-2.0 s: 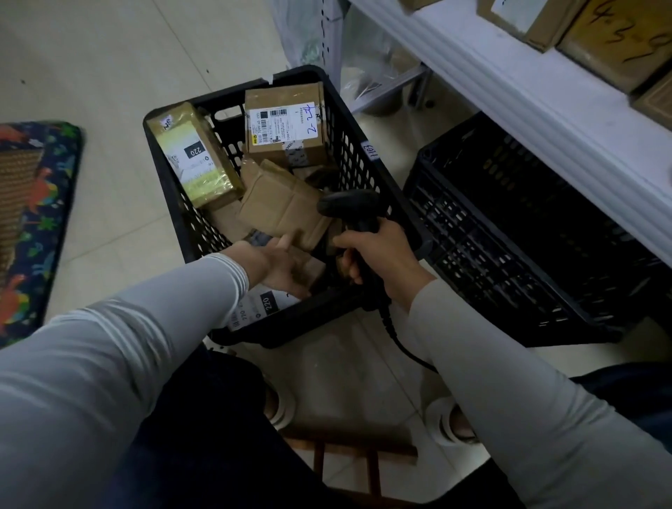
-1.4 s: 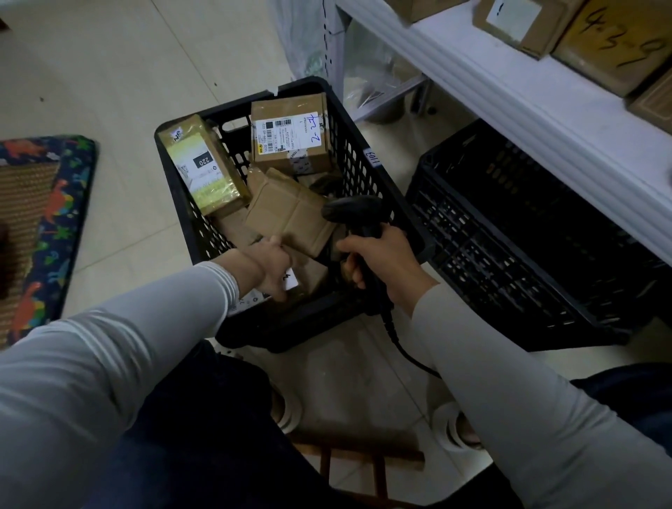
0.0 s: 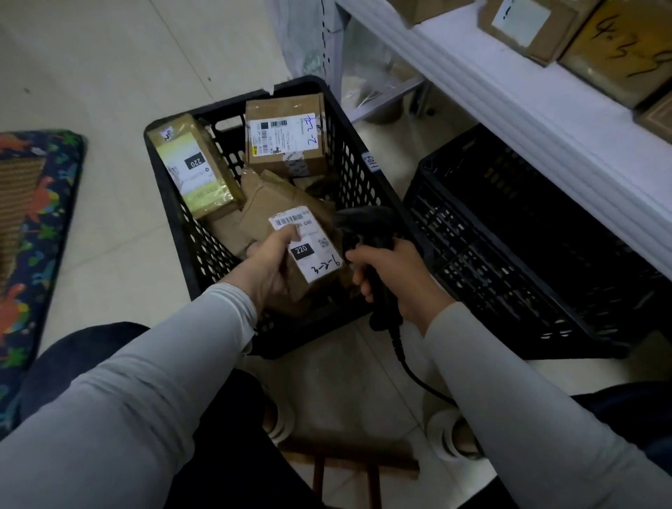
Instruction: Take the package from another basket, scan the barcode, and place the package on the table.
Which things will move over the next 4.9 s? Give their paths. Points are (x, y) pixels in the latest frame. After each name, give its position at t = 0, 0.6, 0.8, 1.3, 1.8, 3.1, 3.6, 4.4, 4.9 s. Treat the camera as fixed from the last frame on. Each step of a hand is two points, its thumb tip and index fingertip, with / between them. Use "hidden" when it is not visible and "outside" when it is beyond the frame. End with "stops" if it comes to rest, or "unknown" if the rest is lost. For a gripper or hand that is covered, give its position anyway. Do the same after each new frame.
black handheld barcode scanner: (375, 244) (443, 260) (502, 279) outside hidden (601, 173) (348, 178) (351, 189) (417, 226)
small cardboard box with 220 label marked 3-2-9: (304, 252) (316, 204) (338, 197) (605, 149) outside outside stops
wide cardboard box with yellow-cornered white label: (273, 208) (273, 208) (273, 208) (273, 208) (273, 208) (273, 208) (290, 218) (291, 227) (334, 225)
left hand: (305, 241)/(290, 243) (331, 208)/(294, 184) (355, 199)/(303, 165) outside unknown
right hand: (347, 254)/(352, 262) (402, 277)/(414, 296) (444, 295)/(463, 323) outside unknown

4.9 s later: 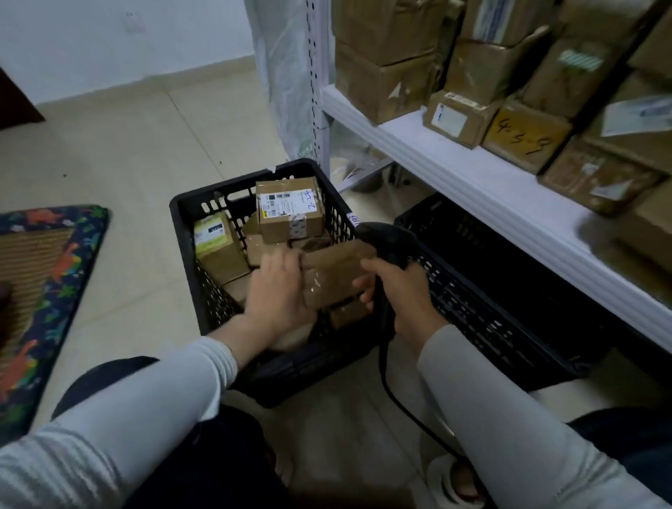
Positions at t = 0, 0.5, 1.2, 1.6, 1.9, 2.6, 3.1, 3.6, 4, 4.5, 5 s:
black handheld barcode scanner: (386, 260) (410, 289) (398, 304) (444, 240) (458, 241) (538, 215) outside outside outside outside outside
wide cardboard box with yellow-cornered white label: (328, 275) (351, 306) (353, 319) (350, 201) (332, 151) (388, 135) outside outside outside outside outside
left hand: (317, 313)/(298, 255) (353, 335)/(353, 323) (341, 317)/(333, 325) (345, 261)/(344, 247) (376, 219)/(353, 214) (418, 215)/(400, 219) (630, 197)/(622, 196) outside outside outside outside/(662, 100)
right hand: (362, 262)/(361, 267) (381, 296)/(385, 295) (371, 307)/(372, 315) (414, 223)/(405, 237) (424, 211)/(415, 237) (502, 172)/(472, 202) outside outside outside outside outside

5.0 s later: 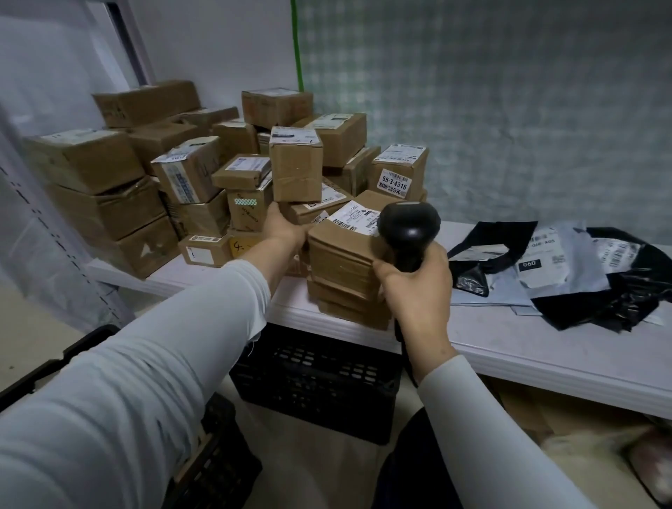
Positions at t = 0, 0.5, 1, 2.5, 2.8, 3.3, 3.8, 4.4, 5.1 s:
black handheld barcode scanner: (407, 239) (390, 230) (366, 227) (147, 375) (139, 381) (142, 380) (116, 382) (56, 408) (89, 378)
wide cardboard box with yellow-cornered white label: (355, 241) (346, 241) (340, 246) hidden hidden hidden hidden (351, 235) (351, 235)
cardboard box with patterned white tape: (70, 396) (70, 396) (70, 396) (70, 396) (81, 386) (82, 374) (57, 385) (3, 406) (26, 372)
left hand: (320, 223)/(293, 213) (279, 232)/(277, 215) (292, 218)/(302, 240) (53, 420)/(53, 434) (63, 408)/(74, 407) (71, 394)/(74, 394) (22, 399)/(19, 409) outside outside
right hand: (372, 255)/(395, 241) (370, 263)/(384, 237) (354, 265)/(366, 229) (120, 379)/(128, 388) (118, 387)/(122, 392) (118, 387)/(122, 391) (86, 388)/(97, 396) (39, 451)/(47, 442) (59, 426)/(78, 412)

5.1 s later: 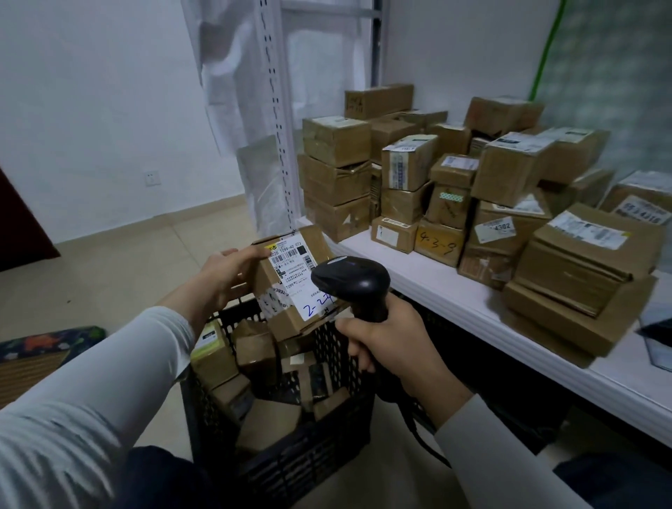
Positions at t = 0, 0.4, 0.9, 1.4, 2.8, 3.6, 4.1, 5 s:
black handheld barcode scanner: (362, 296) (470, 238) outside outside outside outside (458, 276) (321, 347)
cardboard box with patterned white tape: (295, 279) (372, 216) outside outside outside outside stops
left hand: (271, 252)/(258, 257) (341, 191)/(338, 217) (658, 154)/(645, 174) outside outside outside (384, 271)/(398, 283) (262, 454)/(289, 390)
right hand: (339, 321)/(352, 317) (431, 249)/(436, 253) outside outside outside outside (424, 285)/(428, 295) (303, 353)/(306, 358)

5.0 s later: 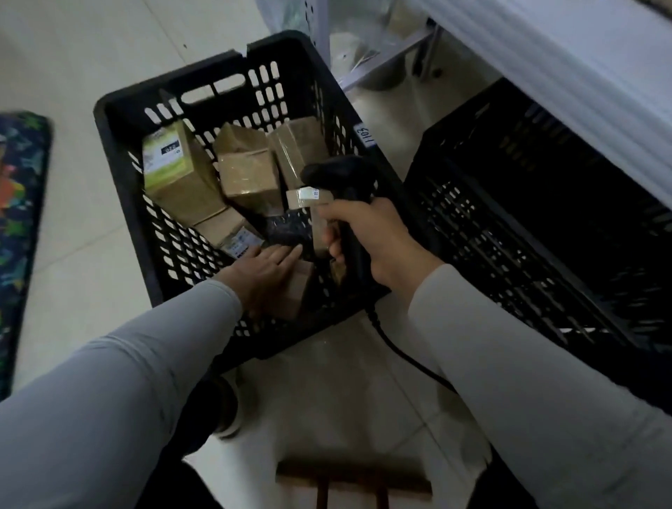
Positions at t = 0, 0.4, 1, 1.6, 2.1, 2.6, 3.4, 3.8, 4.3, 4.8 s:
black handheld barcode scanner: (351, 205) (374, 206) (563, 318) (628, 379) outside hidden hidden hidden hidden hidden
cardboard box marked 2-1-9 in blue: (284, 285) (267, 260) (273, 244) (392, 294) (368, 211) (369, 185) hidden hidden hidden outside
left hand: (263, 314)/(296, 242) (261, 265)/(233, 204) (250, 313)/(170, 145) (335, 316)/(384, 278) (303, 251)/(362, 225) (304, 248)/(374, 212) unknown
right hand: (318, 212)/(323, 222) (336, 206)/(339, 228) (480, 299)/(478, 333) (546, 356)/(559, 399) (663, 297)/outside unknown

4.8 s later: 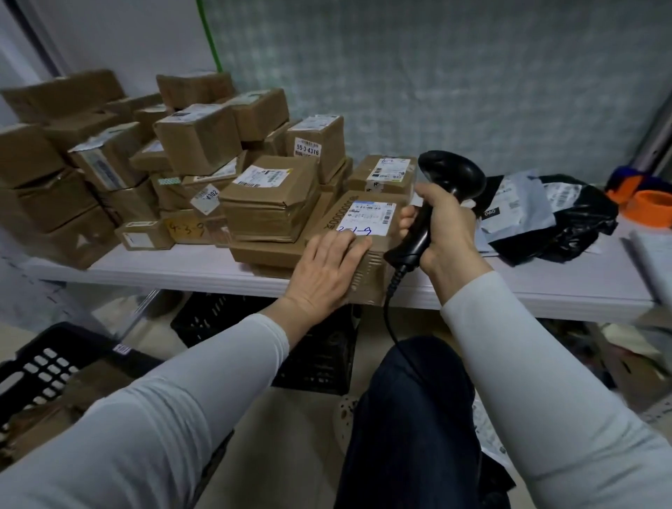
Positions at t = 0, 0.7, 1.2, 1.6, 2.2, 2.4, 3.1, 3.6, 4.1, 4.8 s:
black handheld barcode scanner: (439, 199) (318, 205) (93, 328) (92, 355) (107, 352) (112, 354) (50, 379) (93, 319) (80, 338) outside
cardboard box marked 2-1-9 in blue: (362, 239) (377, 218) (377, 218) hidden hidden hidden hidden hidden hidden hidden
flat cardboard box with 010 label: (136, 426) (136, 426) (136, 426) (136, 426) (141, 416) (124, 419) outside outside outside outside
left hand: (350, 278)/(360, 236) (295, 299)/(313, 264) (52, 404)/(55, 374) (77, 438)/(74, 438) (153, 413)/(127, 422) (136, 411)/(119, 431) outside outside outside outside
right hand: (409, 189)/(413, 200) (287, 203)/(293, 219) (64, 349)/(76, 357) (68, 371)/(74, 377) (89, 366)/(92, 370) (90, 364)/(95, 368) (29, 405)/(41, 410) (33, 338)/(61, 336) (16, 334)/(48, 341) outside

